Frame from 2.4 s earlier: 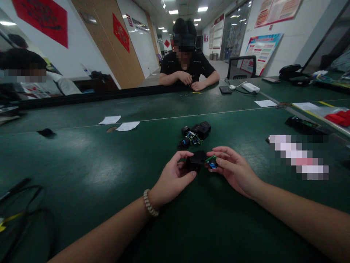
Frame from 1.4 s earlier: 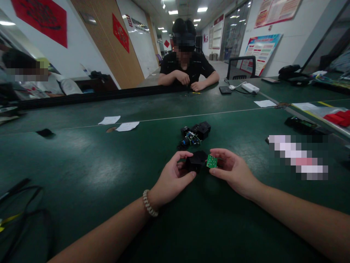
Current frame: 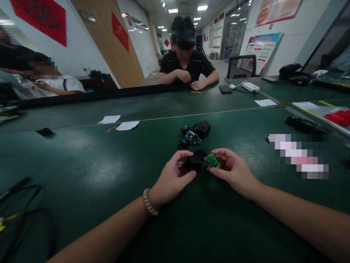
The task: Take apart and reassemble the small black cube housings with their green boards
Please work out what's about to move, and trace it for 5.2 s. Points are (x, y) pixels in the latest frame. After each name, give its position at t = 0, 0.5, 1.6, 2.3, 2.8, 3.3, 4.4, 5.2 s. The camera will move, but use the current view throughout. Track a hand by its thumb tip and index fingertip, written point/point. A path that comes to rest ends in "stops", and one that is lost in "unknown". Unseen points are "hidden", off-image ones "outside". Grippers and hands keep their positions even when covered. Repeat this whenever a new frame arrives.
right hand: (209, 170)/(210, 155) (210, 171)/(208, 150) (215, 159)/(210, 150) (212, 163)/(211, 157) (219, 153)/(216, 152) (214, 156)/(215, 151) (216, 151)/(214, 153) (210, 166)/(209, 153)

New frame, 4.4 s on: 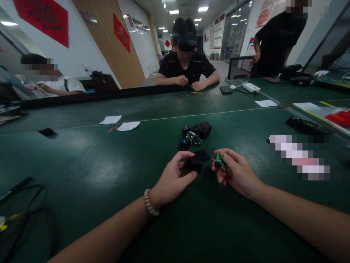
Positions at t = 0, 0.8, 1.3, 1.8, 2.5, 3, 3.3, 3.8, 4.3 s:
small green circuit board: (220, 161) (210, 161) (210, 163) (208, 167) (211, 166) (214, 166) (215, 165) (213, 158) (211, 158)
right hand: (217, 152)/(215, 154) (211, 166)/(210, 154) (211, 170)/(212, 158) (211, 170)/(211, 157) (215, 162)/(214, 153) (216, 158)/(216, 155) (216, 156)/(215, 153) (216, 159)/(214, 151) (214, 163)/(214, 150)

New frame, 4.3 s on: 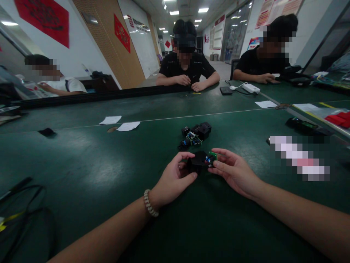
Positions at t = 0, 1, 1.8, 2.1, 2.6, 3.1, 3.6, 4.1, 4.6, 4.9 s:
right hand: (214, 164)/(213, 151) (211, 171)/(211, 156) (215, 164)/(216, 161) (214, 164)/(217, 159) (212, 168)/(212, 154) (211, 170)/(212, 156) (210, 168)/(212, 158) (210, 172)/(210, 157) (211, 172)/(211, 157) (211, 169)/(211, 154)

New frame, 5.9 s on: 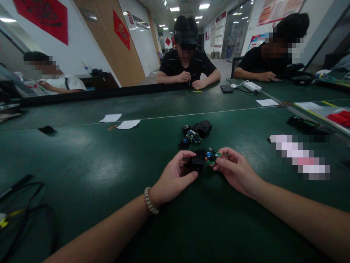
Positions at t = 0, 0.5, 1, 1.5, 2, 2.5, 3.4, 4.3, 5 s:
right hand: (215, 161)/(218, 156) (217, 156)/(213, 153) (216, 158)/(212, 151) (216, 158)/(213, 151) (212, 165)/(213, 154) (213, 166)/(215, 157) (212, 170)/(214, 154) (211, 168)/(214, 156) (215, 158)/(217, 155)

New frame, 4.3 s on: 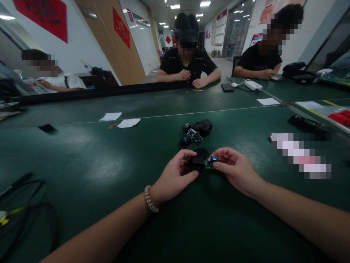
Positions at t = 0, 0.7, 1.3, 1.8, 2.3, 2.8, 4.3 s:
small green circuit board: (211, 161) (213, 161) (213, 155) (211, 154) (215, 156) stops
right hand: (212, 166)/(215, 155) (216, 156)/(218, 154) (214, 161)/(212, 152) (216, 155)/(213, 151) (219, 149)/(219, 157) (219, 148)/(219, 157) (213, 165)/(215, 153)

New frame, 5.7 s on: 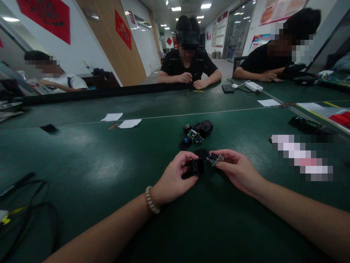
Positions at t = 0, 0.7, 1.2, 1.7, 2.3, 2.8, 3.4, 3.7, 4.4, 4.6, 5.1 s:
small green circuit board: (215, 159) (216, 158) (217, 158) (213, 158) (215, 153) (217, 153) (210, 159) (207, 159) (205, 164) (204, 166) (204, 168)
left hand: (199, 180)/(199, 160) (199, 178)/(197, 157) (196, 169)/(195, 161) (200, 174)/(196, 159) (200, 176)/(198, 157) (197, 176)/(200, 160) (200, 178)/(199, 160) (200, 178)/(199, 160) (202, 180)/(199, 162) (203, 181)/(199, 163) (203, 183)/(200, 164)
right hand: (215, 165)/(214, 153) (219, 158)/(217, 148) (221, 155)/(219, 152) (217, 166)/(214, 150) (218, 157)/(216, 153) (220, 154)/(216, 156) (213, 167)/(213, 156) (213, 166)/(212, 157) (211, 170)/(210, 169) (210, 172)/(209, 170) (210, 173)/(208, 172)

